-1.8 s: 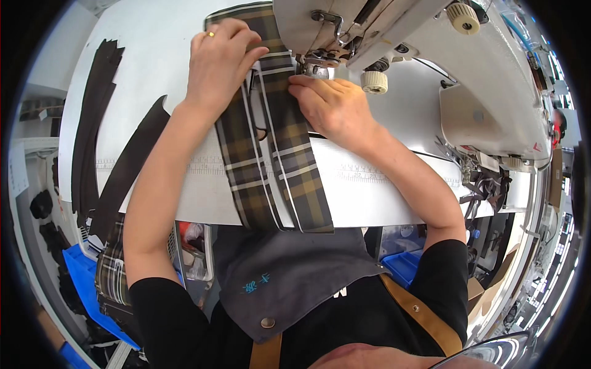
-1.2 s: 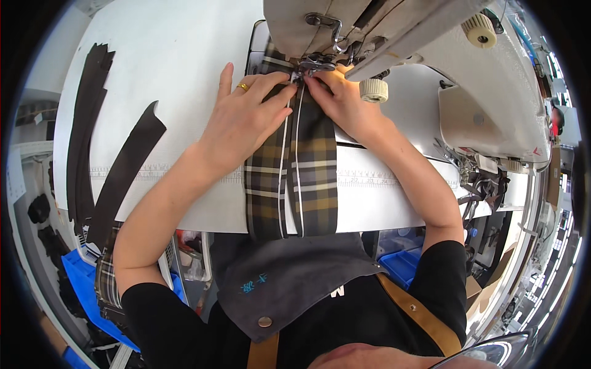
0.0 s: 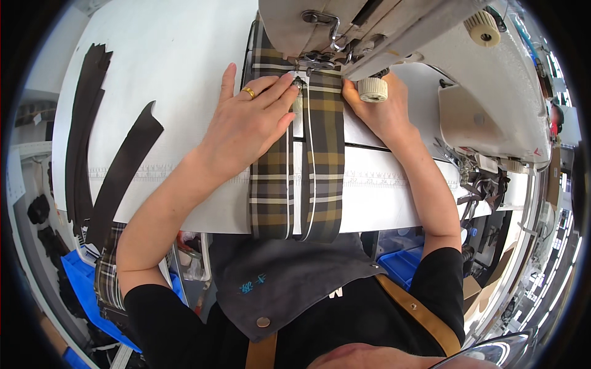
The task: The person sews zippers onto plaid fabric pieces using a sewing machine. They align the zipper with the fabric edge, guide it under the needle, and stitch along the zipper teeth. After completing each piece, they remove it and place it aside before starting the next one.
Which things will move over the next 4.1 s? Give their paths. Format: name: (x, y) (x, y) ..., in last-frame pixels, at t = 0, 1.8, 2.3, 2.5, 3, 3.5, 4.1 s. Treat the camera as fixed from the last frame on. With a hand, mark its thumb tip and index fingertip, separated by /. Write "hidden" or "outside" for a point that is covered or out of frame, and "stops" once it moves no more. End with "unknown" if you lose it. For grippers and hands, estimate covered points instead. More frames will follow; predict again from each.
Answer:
plaid fabric panel with slot: (309, 129) (296, 157) stops
dark zipper with metal teeth: hidden (378, 194) (362, 180) (343, 210) (316, 224) (304, 209) (305, 161)
left hand: (286, 115)/(292, 89) (343, 214)/(360, 214) (326, 255)/(340, 255) (328, 279)/(341, 226) (307, 280)/(325, 278) (315, 265)/(330, 262) (277, 178)/(282, 173)
right hand: (348, 82)/(352, 78) (387, 168)/(379, 150) (399, 112)/(385, 91) (377, 187)/(365, 176) (334, 213)/(299, 185) (315, 203)/(291, 186) (327, 115)/(319, 102)

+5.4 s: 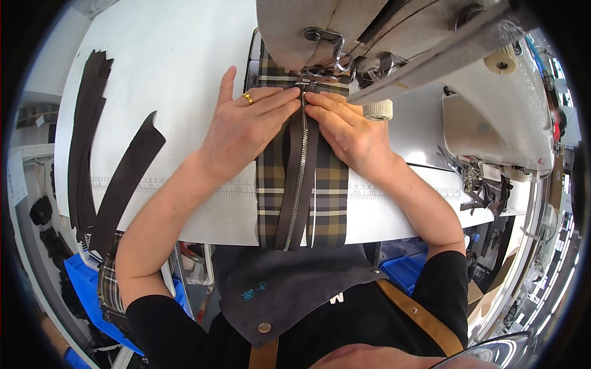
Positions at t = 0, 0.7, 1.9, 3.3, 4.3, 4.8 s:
plaid fabric panel with slot: (309, 161) (293, 150) (323, 184) (326, 175) (327, 157) (327, 158)
dark fabric strip: (124, 180) (145, 148) (269, 177) (272, 178) (269, 173) (267, 175)
left hand: (283, 117)/(294, 104) (143, 164)/(144, 150) (261, 119)/(294, 100) (273, 132)/(298, 107) (284, 132)/(302, 99) (278, 128)/(300, 100)
right hand: (319, 121)/(313, 110) (318, 120)/(315, 105) (312, 126)/(310, 108) (307, 129)/(310, 91) (539, 147)/(552, 132) (553, 151)/(549, 148)

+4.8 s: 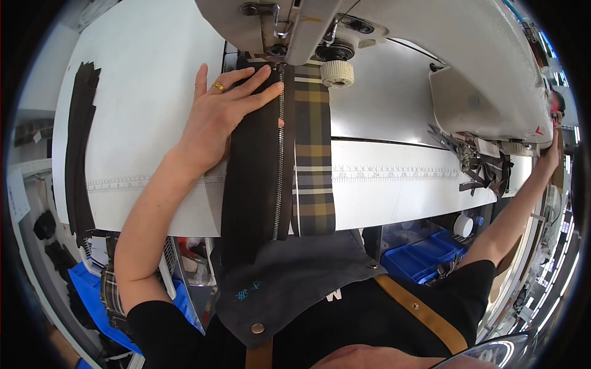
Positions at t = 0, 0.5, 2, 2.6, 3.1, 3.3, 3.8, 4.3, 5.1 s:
plaid fabric panel with slot: (311, 143) (312, 145) (314, 158) (313, 140) (315, 143) (318, 140) (316, 143) (317, 152) (313, 155)
dark zipper with metal teeth: (282, 152) (282, 154) (285, 154) (286, 156) (308, 171) (300, 160) (300, 167) (295, 172) (288, 173)
dark fabric strip: (252, 164) (252, 164) (255, 165) (256, 162) (254, 173) (256, 174) (260, 176) stops
left hand: (260, 117)/(280, 87) (259, 116)/(280, 87) (262, 117)/(279, 87) (253, 225)/(265, 211) (260, 221)/(265, 206) (260, 228)/(266, 209) (275, 235)/(275, 213) (255, 232)/(271, 211) (263, 232)/(274, 214)
right hand: (554, 129)/(549, 126) (338, 93)/(320, 80) (314, 106)/(290, 89) (321, 217)/(320, 211) (326, 234)/(310, 224) (312, 233)/(293, 221) (305, 238)/(287, 223) (307, 248)/(300, 244) (306, 255)/(293, 247)

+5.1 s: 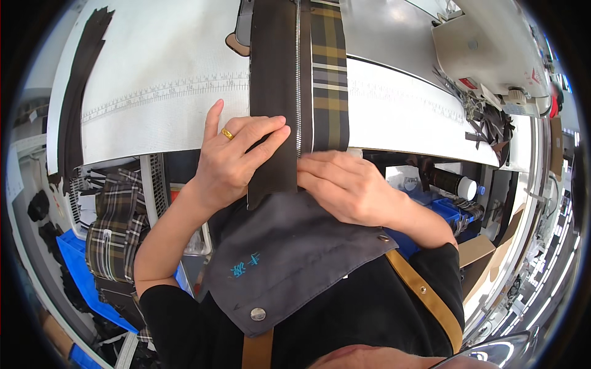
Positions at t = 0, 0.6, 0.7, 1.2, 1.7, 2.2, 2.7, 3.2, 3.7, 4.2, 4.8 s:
plaid fabric panel with slot: (326, 69) (325, 63) (326, 64) (326, 59) (326, 53) (296, 108) (293, 79) (298, 71) (297, 70) (295, 63) (295, 62)
dark zipper with metal teeth: (299, 88) (298, 79) (299, 79) (299, 74) (297, 62) (296, 39) (297, 22) (298, 21) (297, 23) (298, 20) (296, 18)
dark fabric strip: (272, 92) (271, 88) (272, 87) (272, 81) (271, 74) (271, 73) outside outside stops
left hand: (268, 153)/(282, 130) (274, 57)/(273, 32) (283, 53)/(276, 28) (277, 56)/(274, 33) (274, 48)/(281, 24) (276, 55)/(286, 20) (280, 40)/(291, 17) (278, 28)/(287, 16) (273, 35)/(289, 22) (275, 25)/(288, 14) (276, 29)/(282, 12)
right hand: (315, 183)/(302, 168) (312, 164)/(294, 142) (313, 163)/(294, 144) (319, 161)/(297, 143) (311, 133)/(297, 103) (308, 87)/(296, 60) (312, 37)/(296, 21) (336, 19)/(329, 18) (314, 37)/(304, 21) (330, 1)/(326, 15) (309, 27)/(304, 16)

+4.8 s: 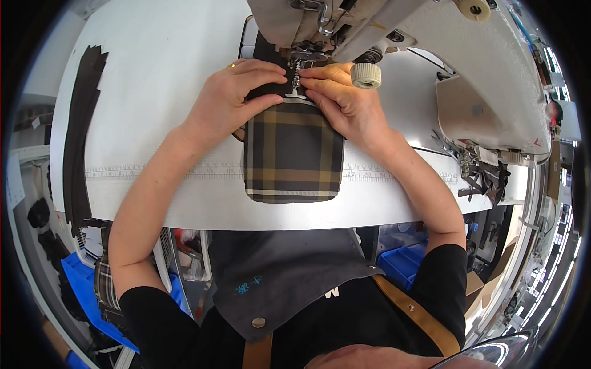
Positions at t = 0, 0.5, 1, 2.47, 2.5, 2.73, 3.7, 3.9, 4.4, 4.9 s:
plaid fabric panel with slot: (294, 137) (288, 141) (291, 136) (277, 107) (271, 102) (266, 97) (272, 140) (266, 146) (264, 150) (287, 131)
dark fabric strip: (269, 54) (267, 52) (269, 46) (267, 58) (262, 60) (253, 62) (260, 64) (258, 69) (260, 77) (266, 53)
left hand: (275, 98)/(282, 77) (276, 91)/(281, 80) (283, 79)/(283, 71) (279, 72)/(283, 72) (279, 72)/(282, 71) (276, 73)/(279, 71) (281, 72)/(280, 72) (282, 75)/(280, 74) (277, 80)/(280, 77) (276, 89)/(284, 83)
right hand: (309, 95)/(304, 83) (299, 94)/(298, 84) (313, 86)/(318, 80) (285, 147)/(285, 132) (279, 143)/(280, 130) (273, 136)/(275, 127) (268, 173)/(262, 122) (261, 185)/(248, 119) (262, 184)/(247, 123) (312, 91)/(297, 76)

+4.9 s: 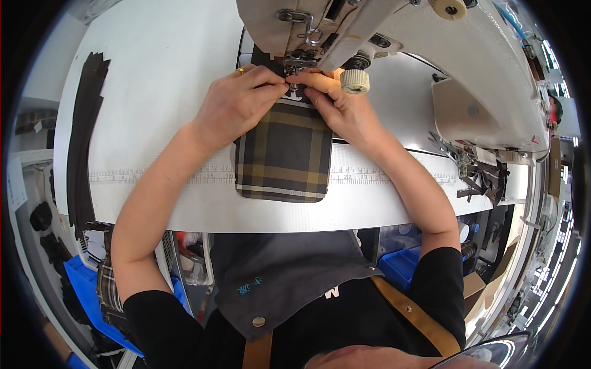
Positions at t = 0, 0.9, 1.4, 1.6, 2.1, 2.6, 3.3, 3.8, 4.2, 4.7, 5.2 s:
plaid fabric panel with slot: (284, 137) (282, 124) (286, 121) (286, 121) (286, 120) (288, 121) (252, 75) (228, 152) (250, 150) (253, 159) (261, 125)
dark zipper with metal teeth: (294, 87) (290, 76) (288, 77) (287, 76) (287, 74) (287, 75) (245, 140) (216, 196) (263, 154) (277, 169) (279, 194)
dark fabric strip: (263, 60) (262, 56) (259, 56) hidden hidden hidden (218, 35) (240, 198) (289, 171) (306, 207) (304, 199)
left hand: (273, 95)/(280, 90) (262, 82)/(280, 80) (263, 81)/(280, 79) (262, 80)/(279, 78) (262, 79)/(279, 77) (256, 84)/(270, 82) outside (240, 296)/(253, 267) (261, 233)/(285, 194) (283, 219)/(307, 189) (270, 193)/(277, 175)
right hand: (308, 97)/(293, 82) (311, 97)/(293, 83) (312, 93)/(296, 83) (311, 93)/(300, 86) (307, 91)/(304, 88) (310, 93)/(305, 88) (317, 86)/(315, 75) (302, 93)/(308, 72) (308, 88)/(310, 67) (286, 155)/(268, 144) (301, 157)/(298, 147)

